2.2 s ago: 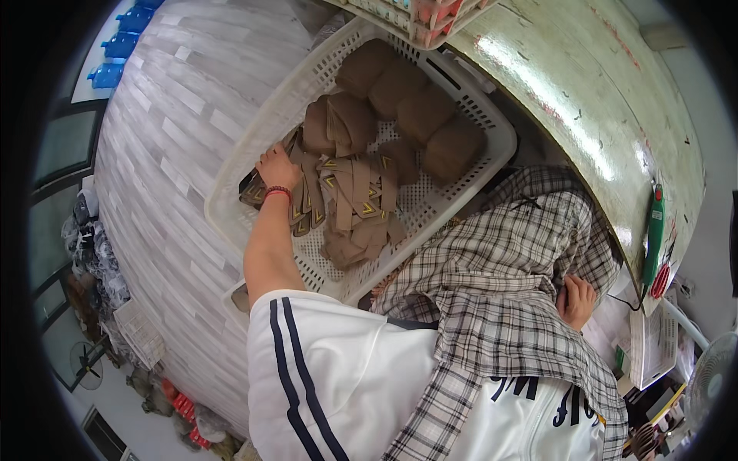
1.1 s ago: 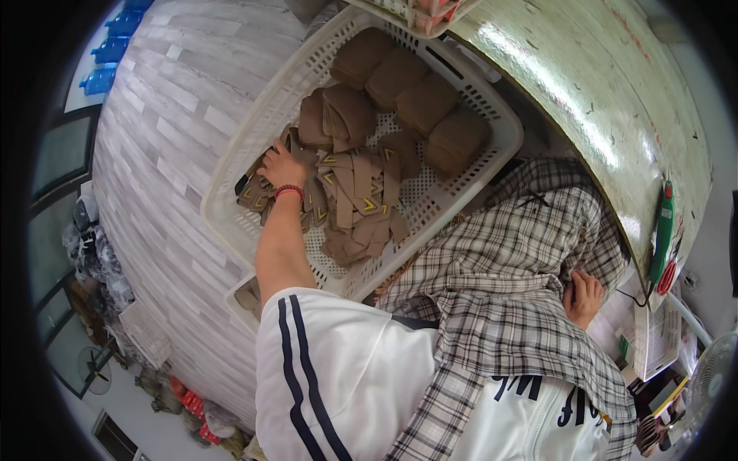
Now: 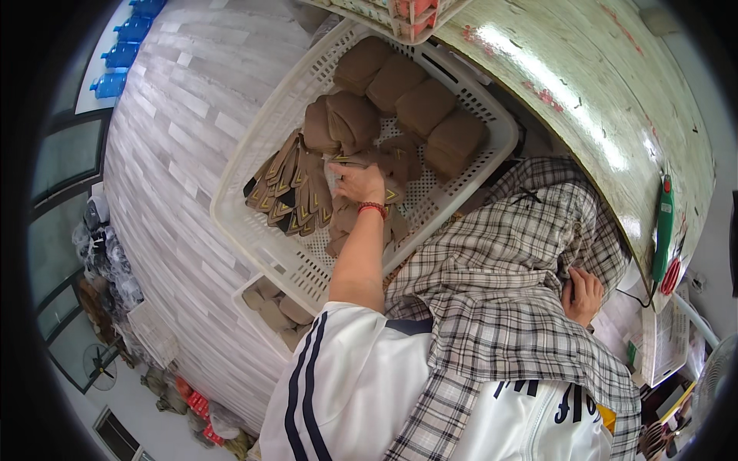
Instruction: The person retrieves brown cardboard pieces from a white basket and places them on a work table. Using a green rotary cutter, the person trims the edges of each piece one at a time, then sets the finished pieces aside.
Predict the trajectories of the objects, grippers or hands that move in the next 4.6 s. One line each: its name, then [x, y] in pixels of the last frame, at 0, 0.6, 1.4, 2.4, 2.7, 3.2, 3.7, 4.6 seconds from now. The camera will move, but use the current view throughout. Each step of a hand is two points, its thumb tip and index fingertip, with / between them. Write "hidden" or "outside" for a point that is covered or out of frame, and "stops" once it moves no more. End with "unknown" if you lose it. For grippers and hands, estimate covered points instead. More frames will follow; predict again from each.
rounded brown fabric piece: [400, 157] [404, 158] [397, 161] [402, 137] [423, 109] stops
pile of brown straps with yellow chevrons: [355, 211] [355, 211] [355, 211] [355, 211] [355, 211] [355, 211] [368, 213] [371, 206]
left hand: [374, 163]/[327, 167] [397, 161]/[397, 147] [385, 160]/[364, 150] [382, 128]/[380, 121] [436, 121]/[432, 114] [359, 170]/[331, 184] [386, 184]/[351, 173] [399, 188]/[385, 182]

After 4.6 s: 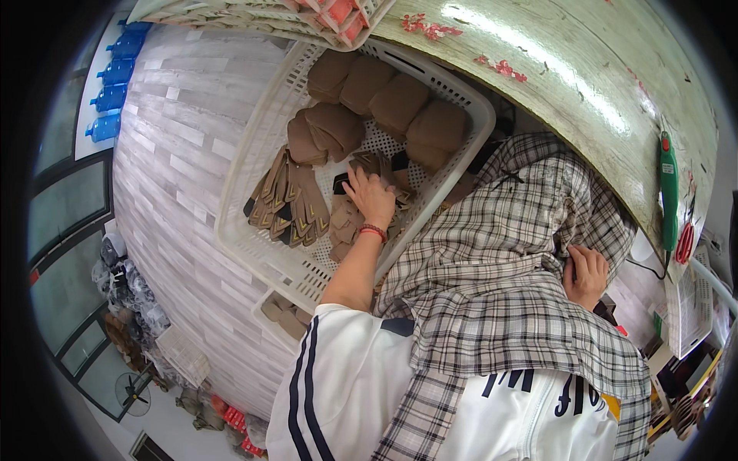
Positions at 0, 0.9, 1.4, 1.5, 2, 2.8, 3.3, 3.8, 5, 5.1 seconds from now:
pile of brown straps with yellow chevrons: [364, 209] [370, 203] [367, 223] [367, 223] [367, 223] [367, 223] [367, 223] [366, 231] [368, 224] [370, 224]
brown strap with yellow chevron: hidden hidden [380, 168] [382, 171] [361, 170] [316, 200] stops
left hand: [391, 186]/[377, 183] [360, 164]/[352, 171] [364, 163]/[355, 168] [367, 162]/[353, 161] [345, 168]/[339, 148] [371, 197]/[389, 190] [380, 197]/[387, 195] [381, 201]/[396, 196] [361, 182]/[351, 181] [365, 182]/[352, 180]

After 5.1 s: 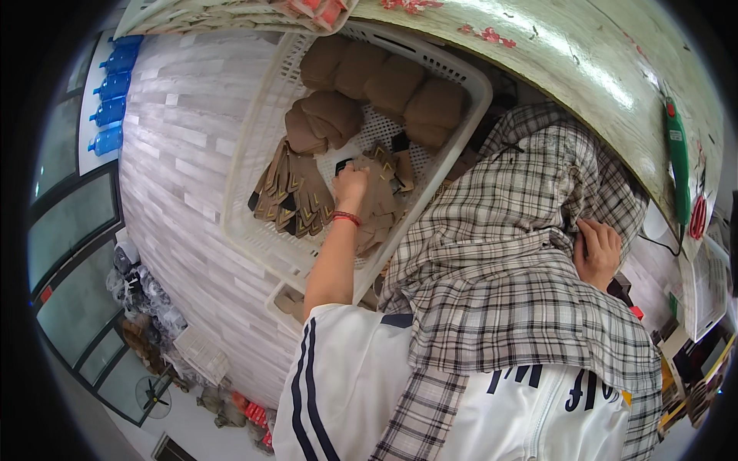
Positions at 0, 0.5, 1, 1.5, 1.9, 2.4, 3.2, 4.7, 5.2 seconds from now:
pile of brown straps with yellow chevrons: [375, 207] [370, 204] [376, 198] [365, 201] [370, 196] [367, 196] [360, 187] [362, 210] [362, 210]
left hand: [369, 166]/[356, 164] [386, 177]/[355, 159] [380, 176]/[368, 164] [359, 190]/[354, 173] [385, 224]/[355, 191] [396, 178]/[391, 170] [395, 168]/[391, 166] [411, 155]/[394, 149] [393, 168]/[394, 161]

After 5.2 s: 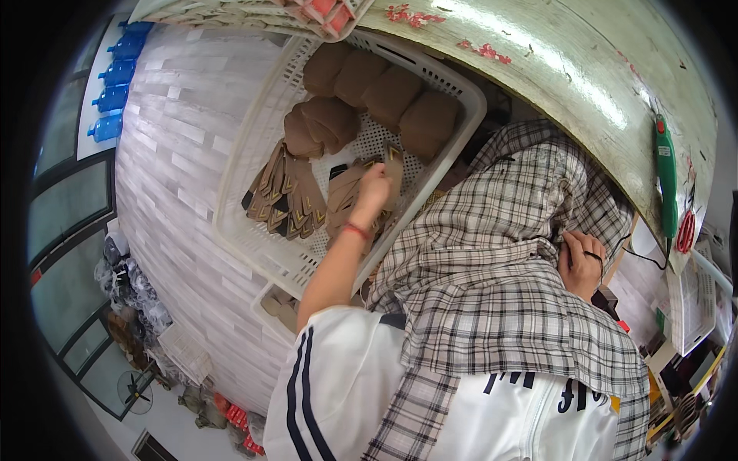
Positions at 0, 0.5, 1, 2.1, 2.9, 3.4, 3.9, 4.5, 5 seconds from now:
brown strap with yellow chevron and black tip: [392, 172] [349, 178] [349, 183] [349, 183] hidden hidden hidden hidden hidden
brown strap with yellow chevron: hidden hidden hidden hidden [347, 179] [344, 186] [338, 165] [358, 218] hidden
left hand: [385, 179]/[387, 171] [341, 198]/[338, 185] [352, 185]/[344, 172] [332, 190]/[325, 186] [340, 188]/[332, 183] [350, 190]/[343, 185] [332, 184]/[330, 176] [363, 236]/[349, 221] [333, 204]/[332, 194]

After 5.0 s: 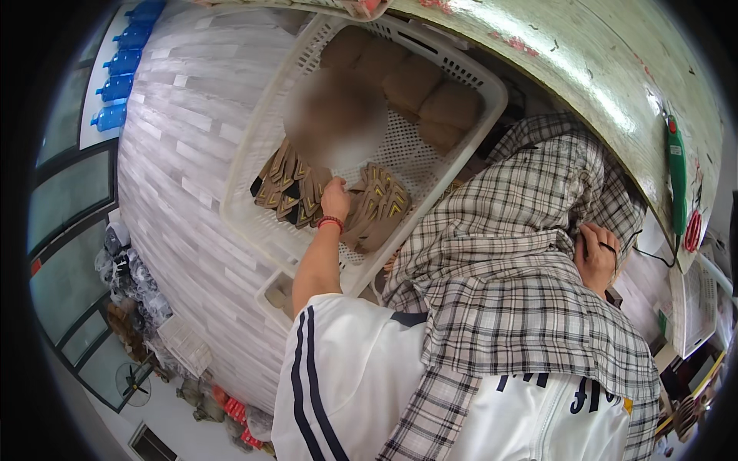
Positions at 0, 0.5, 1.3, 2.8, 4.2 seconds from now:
brown strap with yellow chevron: hidden hidden [346, 203] [338, 186] [338, 186]
left hand: [344, 194]/[344, 183] [344, 197]/[341, 186] [366, 230]/[380, 201] [369, 221]/[368, 216] [304, 186]/[302, 186]

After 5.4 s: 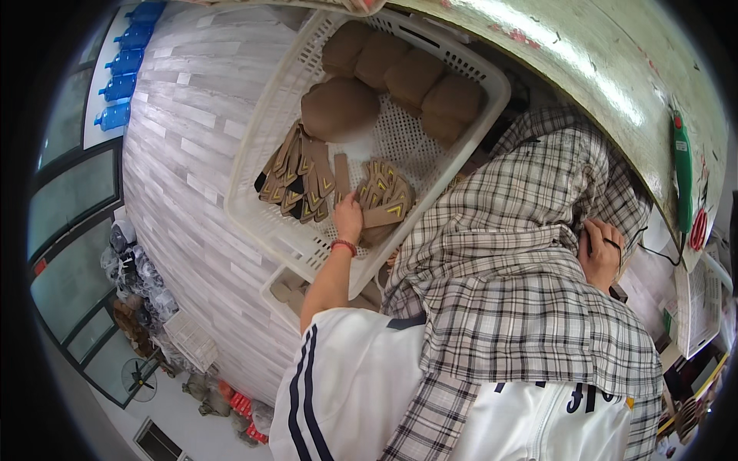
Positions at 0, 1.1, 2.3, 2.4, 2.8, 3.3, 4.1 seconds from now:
pile of brown straps with yellow chevrons: [384, 198] [384, 198] [386, 198] [387, 198] [395, 191] [403, 182] [398, 175]
brown strap with yellow chevron: [381, 216] [390, 219] [390, 219] [390, 219] [395, 210] [398, 202] [409, 191]
left hand: [354, 201]/[353, 192] [344, 182]/[341, 178] [358, 201]/[356, 199] [359, 200]/[358, 198] [369, 183]/[368, 182] [378, 166]/[378, 168] [404, 188]/[373, 168]

